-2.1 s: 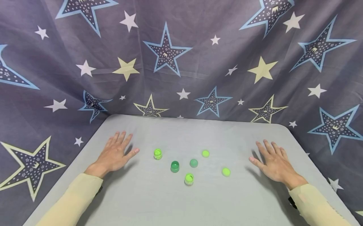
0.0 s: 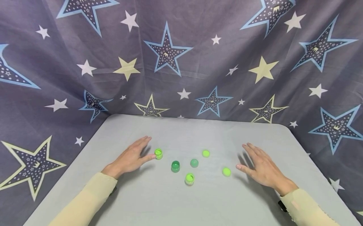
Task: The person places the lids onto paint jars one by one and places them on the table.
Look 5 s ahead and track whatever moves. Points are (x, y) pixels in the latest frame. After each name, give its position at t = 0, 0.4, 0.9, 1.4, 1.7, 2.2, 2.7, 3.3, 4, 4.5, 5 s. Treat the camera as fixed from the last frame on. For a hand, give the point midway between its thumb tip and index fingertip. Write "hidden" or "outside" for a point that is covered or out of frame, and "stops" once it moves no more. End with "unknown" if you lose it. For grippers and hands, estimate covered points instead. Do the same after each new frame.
left hand: (149, 145) (151, 147) (153, 149) (154, 152) (155, 153) (156, 154) (156, 155) (157, 155) (159, 156) (161, 158) (162, 159)
right hand: (235, 154) (233, 154) (232, 155) (232, 156) (231, 156) (230, 157) (229, 157) (225, 161) (223, 165) (221, 170) (220, 171)

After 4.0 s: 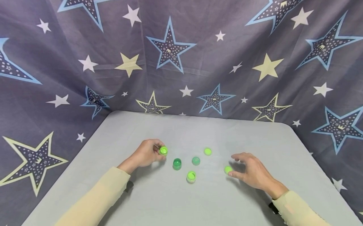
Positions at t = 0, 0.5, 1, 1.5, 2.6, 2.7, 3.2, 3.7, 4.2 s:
lime green paint jar: (163, 151) (165, 152) (166, 154) (168, 156) (171, 161) (172, 162) (175, 165) (177, 169) (180, 173)
lime green jar lid: (229, 169) (229, 169) (228, 170) (228, 170) (224, 169) (223, 169) (219, 169) (215, 169) (211, 170)
left hand: (161, 154) (163, 156) (164, 157) (165, 158) (168, 164) (168, 164) (171, 168) (174, 171) (176, 176)
right hand: (225, 164) (223, 169) (222, 170) (222, 170) (218, 170) (217, 170) (212, 169) (209, 169) (205, 171)

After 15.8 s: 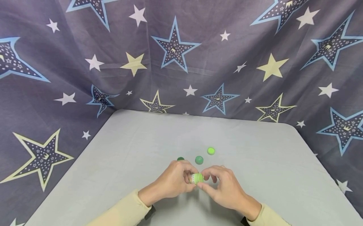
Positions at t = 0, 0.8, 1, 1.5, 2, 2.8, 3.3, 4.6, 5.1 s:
lime green paint jar: (194, 179) (194, 179) (194, 179) (194, 179) (194, 178) (192, 178) (190, 176) (180, 171) (176, 168)
lime green jar lid: (200, 178) (199, 179) (199, 179) (200, 179) (199, 178) (197, 177) (194, 176) (182, 169) (177, 166)
left hand: (192, 182) (193, 182) (192, 182) (193, 182) (192, 182) (190, 180) (187, 178) (178, 172) (173, 169)
right hand: (194, 180) (196, 180) (195, 179) (194, 179) (193, 179) (196, 175) (197, 175) (201, 176) (203, 176)

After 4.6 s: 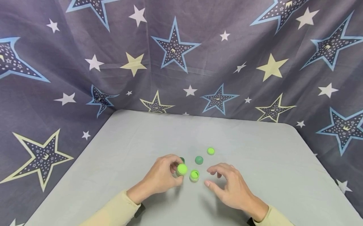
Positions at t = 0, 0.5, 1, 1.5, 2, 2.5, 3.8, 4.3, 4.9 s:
lime green paint jar: (180, 171) (176, 168) (169, 163) (163, 156) (160, 150) (156, 147) (155, 150) stops
lime green jar lid: (182, 169) (177, 167) (170, 160) (164, 154) (160, 148) (156, 144) (154, 147) stops
left hand: (178, 172) (173, 170) (167, 163) (162, 156) (158, 150) (153, 147) (158, 146) (165, 152) (172, 161)
right hand: (201, 176) (203, 176) (205, 175) (208, 175) (210, 175) (211, 174) (212, 173) (213, 171) (214, 168)

